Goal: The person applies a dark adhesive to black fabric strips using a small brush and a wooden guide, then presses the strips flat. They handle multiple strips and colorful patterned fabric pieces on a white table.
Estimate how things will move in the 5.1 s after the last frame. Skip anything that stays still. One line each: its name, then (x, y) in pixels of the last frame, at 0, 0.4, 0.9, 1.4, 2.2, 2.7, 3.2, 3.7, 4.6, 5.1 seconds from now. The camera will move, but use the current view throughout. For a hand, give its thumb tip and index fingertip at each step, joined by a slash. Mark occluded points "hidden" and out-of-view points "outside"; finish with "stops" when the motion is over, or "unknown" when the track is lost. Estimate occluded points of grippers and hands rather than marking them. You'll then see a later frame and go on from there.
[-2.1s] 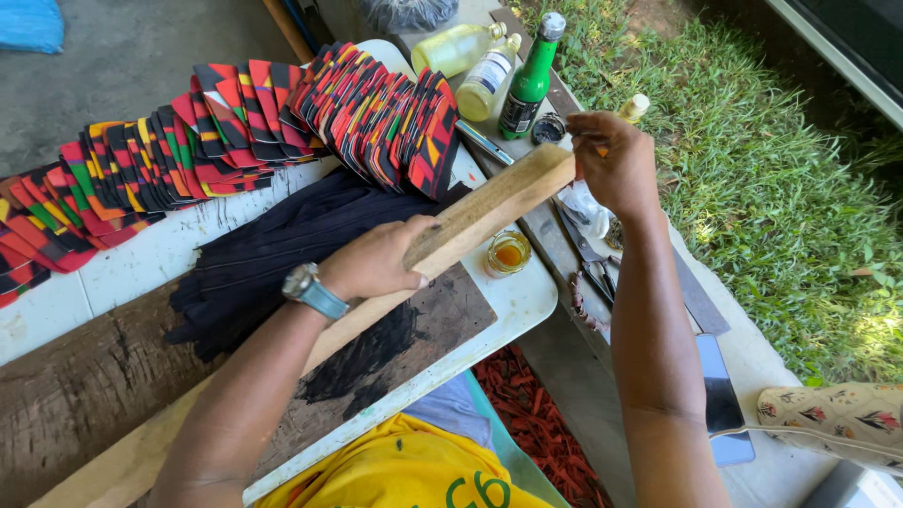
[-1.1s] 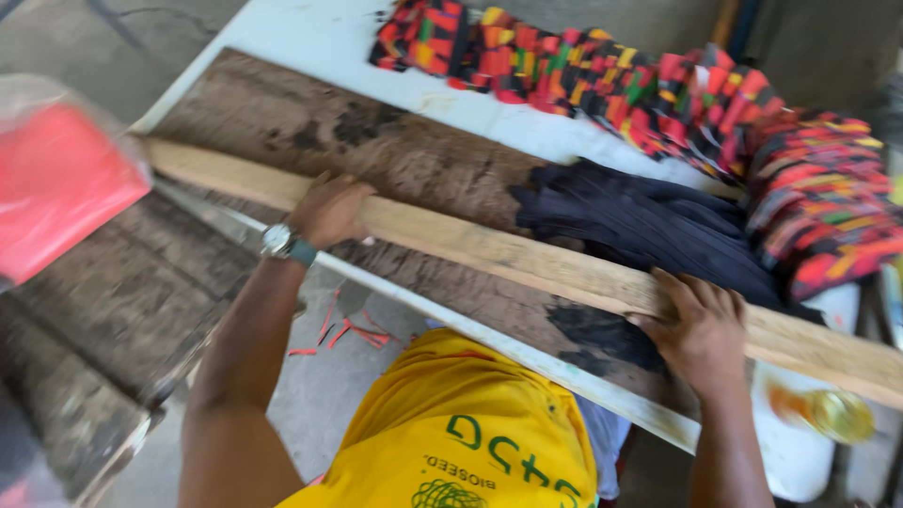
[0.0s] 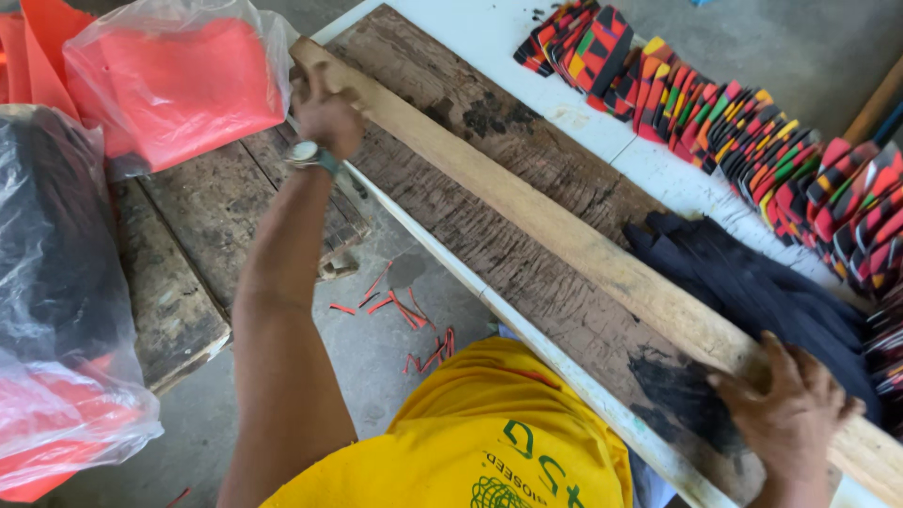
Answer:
long wooden plank: (614, 272) (593, 276) (594, 269) (600, 290) (675, 298) (687, 315) (670, 323) (655, 323) (659, 312) (645, 317)
clear plastic bag of red fabric: (181, 85) (111, 98) (110, 57) (241, 100) stops
silver metal utility knife: outside outside outside outside outside outside outside outside outside (807, 265)
left hand: (373, 125)/(364, 105) (188, 60)/(166, 44) (105, 96)/outside (257, 143)/(262, 110) (610, 306)/(649, 267) (603, 322)/(636, 277) (622, 333)/(649, 288) (604, 331)/(622, 288) (614, 325)/(623, 294) (834, 269)/(837, 225)
right hand: (713, 385)/(769, 345) (655, 349)/(697, 304) (644, 335)/(691, 309) (632, 338)/(676, 294) (702, 351)/(750, 319) (707, 378)/(761, 349) outside outside outside (790, 281)/(797, 267)

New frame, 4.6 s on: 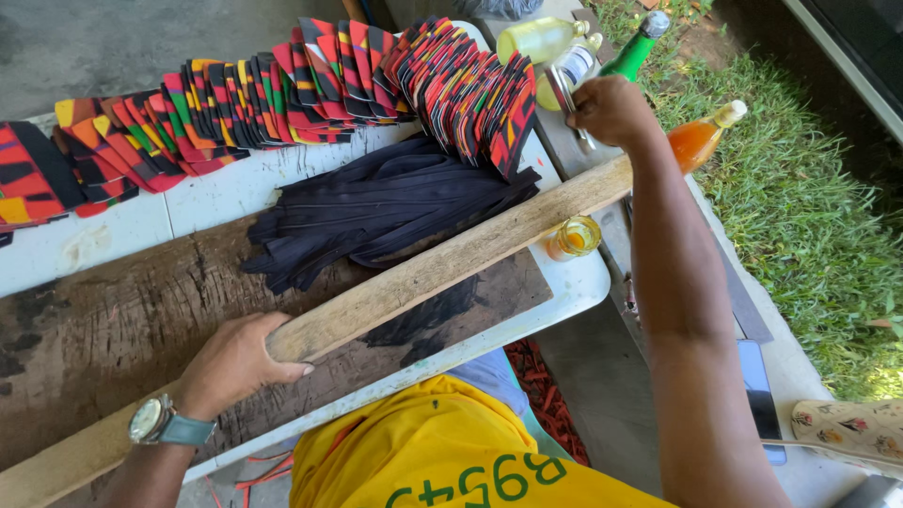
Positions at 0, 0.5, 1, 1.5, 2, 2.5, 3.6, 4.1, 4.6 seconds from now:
long wooden plank: (310, 334) (300, 366) (300, 354) (294, 354) (307, 349) (305, 338) (319, 340) (328, 339) (331, 338)
silver metal utility knife: (570, 107) (312, 211) (234, 293) (249, 304) (237, 302) (237, 302) (238, 312) (281, 287) (249, 308)
left hand: (310, 373)/(292, 336) (313, 212)/(283, 170) (229, 277)/(213, 258) (248, 290)/(236, 279) (288, 346)/(271, 309) (309, 351)/(284, 293) (235, 287)/(207, 286) (289, 279)/(251, 256) (261, 297)/(223, 270)
right hand: (569, 125)/(571, 108) (322, 230)/(315, 213) (339, 368)/(310, 323) (332, 366)/(303, 322) (340, 363)/(315, 327) (360, 358)/(334, 315) (374, 316)/(361, 286) (376, 315)/(365, 283) (379, 316)/(368, 281)

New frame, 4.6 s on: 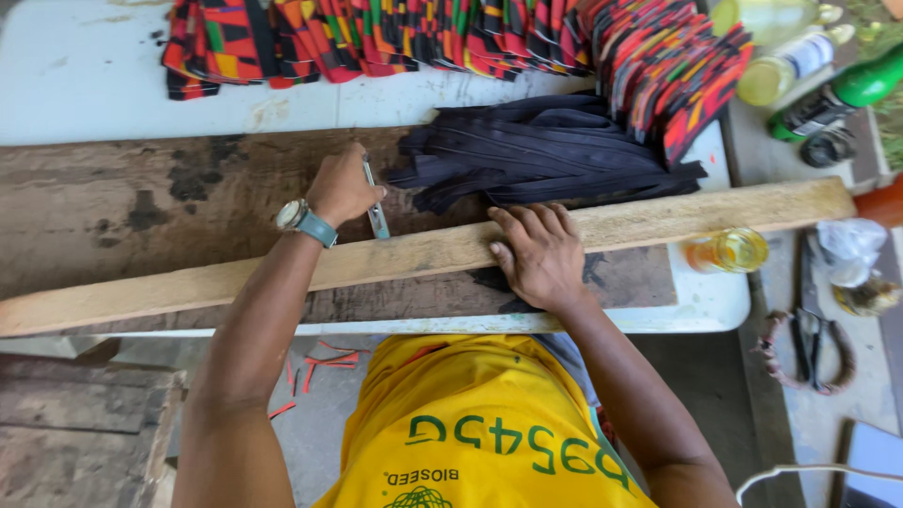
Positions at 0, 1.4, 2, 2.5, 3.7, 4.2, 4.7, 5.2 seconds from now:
silver metal utility knife: (372, 198) (284, 212) stops
black zipper strip: hidden hidden hidden hidden (671, 237) (699, 262) (678, 263) (631, 223)
left hand: (386, 192)/(360, 156) (367, 232)/(359, 189) (404, 234)/(400, 193) (579, 127)/(568, 82) (676, 252)/(675, 251) (698, 272)/(703, 258) (665, 262)/(670, 251) (543, 210)/(538, 193)
right hand: (493, 244)/(495, 206) (488, 248)/(496, 207) (536, 274)/(548, 235) (718, 251)/(746, 228) (684, 252)/(688, 246) (692, 277)/(713, 262) (698, 277)/(714, 263) (751, 257)/(768, 248)

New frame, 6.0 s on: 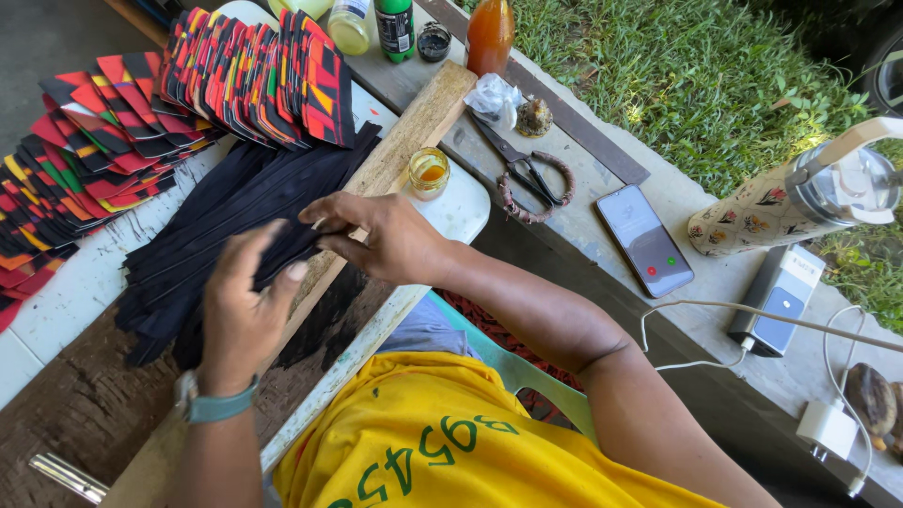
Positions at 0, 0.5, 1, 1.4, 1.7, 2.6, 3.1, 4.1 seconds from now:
small glass jar of amber glue: (429, 172) (429, 172) (429, 172) (429, 172) (429, 172) (429, 172) (442, 152) (356, 69)
black zipper strip: (293, 243) (354, 248) (330, 240) (309, 228) (316, 236) (330, 238) (327, 245) (320, 244)
left hand: (299, 267)/(282, 235) (332, 275)/(326, 263) (252, 331)/(248, 327) (238, 325)/(231, 319) (243, 321)/(238, 316) (255, 332)/(252, 322) (239, 335)/(242, 325) (243, 339)/(242, 326)
right hand: (326, 247)/(310, 214) (397, 224)/(396, 197) (414, 147)/(421, 117) (402, 125)/(405, 87) (431, 171)/(438, 95) (457, 180)/(443, 139) (444, 188)/(439, 152) (355, 91)/(358, 64)

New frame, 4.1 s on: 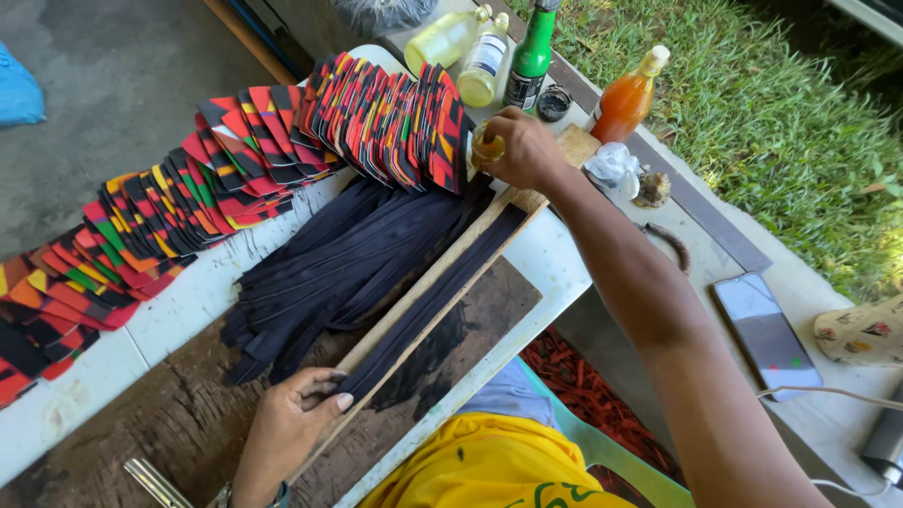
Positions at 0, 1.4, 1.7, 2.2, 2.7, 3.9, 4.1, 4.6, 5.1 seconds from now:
right hand: (480, 162)/(487, 138) (512, 168)/(482, 149) (523, 164)/(480, 155) (554, 152)/(500, 143) (564, 199)/(541, 155) (535, 319)/(504, 237) (529, 330)/(492, 252) (496, 345)/(473, 266) (486, 363)/(462, 279)

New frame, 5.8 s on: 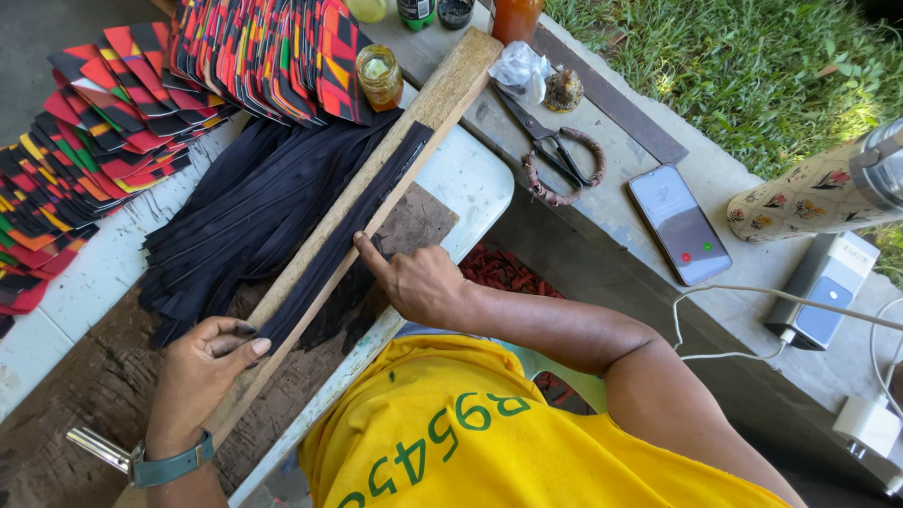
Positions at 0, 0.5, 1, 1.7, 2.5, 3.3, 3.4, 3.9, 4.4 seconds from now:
black zipper strip: (346, 236) (355, 241) (355, 241) (355, 241) (347, 227) (332, 225) (332, 220) (322, 219) (332, 225)
left hand: (266, 343)/(253, 330) (362, 468)/(382, 462) outside (262, 329)/(242, 319) (269, 328)/(257, 320) (270, 320)/(252, 308) (271, 319)/(254, 306) (263, 316)/(246, 307) (261, 316)/(247, 306)
right hand: (394, 279)/(362, 231) (380, 263)/(353, 233) (397, 236)/(366, 200) (408, 272)/(392, 178) (413, 270)/(396, 180) (420, 68)/(376, 68) (420, 62)/(374, 64) (410, 98)/(346, 30) (400, 281)/(366, 192)

